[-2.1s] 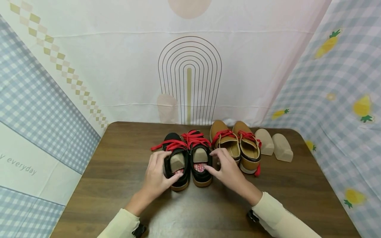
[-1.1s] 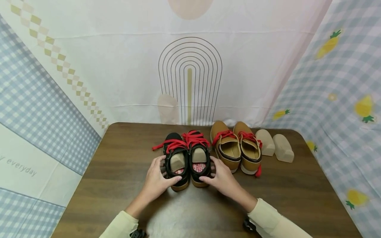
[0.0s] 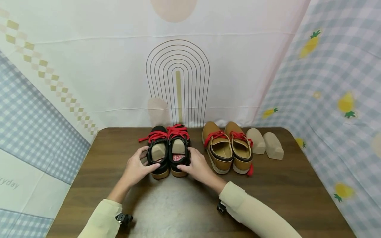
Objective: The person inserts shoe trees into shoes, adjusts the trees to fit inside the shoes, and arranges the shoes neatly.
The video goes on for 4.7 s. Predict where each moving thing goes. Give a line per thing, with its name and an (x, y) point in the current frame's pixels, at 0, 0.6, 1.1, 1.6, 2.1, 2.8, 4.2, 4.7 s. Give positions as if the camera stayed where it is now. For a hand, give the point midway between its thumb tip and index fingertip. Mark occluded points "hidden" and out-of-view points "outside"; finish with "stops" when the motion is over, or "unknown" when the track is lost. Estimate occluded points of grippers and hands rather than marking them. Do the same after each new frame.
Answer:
black shoe with red laces: (158, 152) (151, 147) (145, 146) stops
black shoe with red laces: (179, 151) (170, 147) (164, 146) stops
tan shoe with red laces: (217, 147) (217, 147) (217, 147) (217, 147) (217, 147) (217, 147) (215, 149) (209, 155)
tan shoe with red laces: (239, 147) (239, 147) (239, 147) (239, 147) (239, 147) (239, 147) (237, 146) (231, 152)
left hand: (156, 155) (147, 149) (141, 149) (139, 147) (146, 142) (169, 142) (191, 156) (188, 153)
right hand: (184, 156) (174, 153) (168, 153) (170, 152) (184, 154) (217, 151) (228, 163) (220, 170)

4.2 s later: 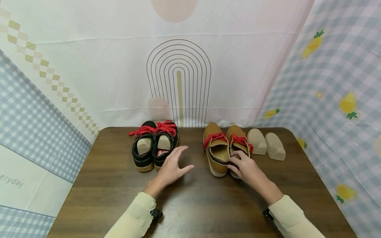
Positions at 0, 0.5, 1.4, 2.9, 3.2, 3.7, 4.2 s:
tan shoe with red laces: (216, 149) (210, 155) (201, 157) stops
tan shoe with red laces: (238, 147) (232, 152) (224, 154) (224, 158) stops
left hand: (192, 156) (189, 153) (185, 156) (200, 167) (200, 168) stops
right hand: (229, 163) (221, 170) (217, 169) (257, 142) stops

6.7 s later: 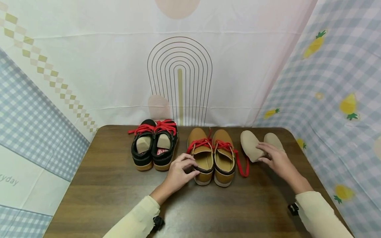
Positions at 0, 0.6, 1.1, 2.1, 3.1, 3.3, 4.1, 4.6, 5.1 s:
beige cardboard shoe tree: (251, 145) (243, 147) (229, 157) (213, 168) (205, 161) stops
right hand: (259, 153) (253, 155) (243, 165) (221, 171) (210, 161) (207, 160) (206, 156) stops

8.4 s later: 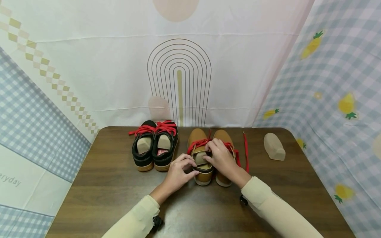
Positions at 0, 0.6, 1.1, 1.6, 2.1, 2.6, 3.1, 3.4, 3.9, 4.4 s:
left hand: (199, 170) (199, 170) (199, 169) (199, 170) (199, 169) (200, 166) (212, 170) (220, 173) (229, 173) (227, 174)
right hand: (207, 154) (206, 154) (206, 152) (208, 151) (216, 151) (235, 150) (256, 150) (269, 151) (276, 148) (275, 148)

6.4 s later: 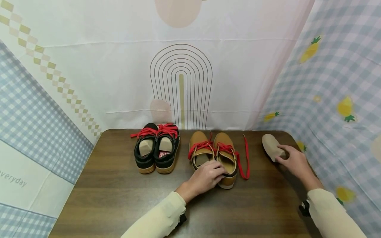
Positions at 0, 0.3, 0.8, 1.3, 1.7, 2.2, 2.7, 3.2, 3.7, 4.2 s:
beige cardboard shoe tree: (273, 147) (269, 149) (262, 149) (255, 153) (251, 157) (248, 164) (243, 165) (239, 163) (233, 162) (227, 159)
right hand: (277, 151) (275, 153) (268, 154) (264, 159) (262, 162) (259, 166) (253, 164) (244, 162) (237, 161) (231, 158)

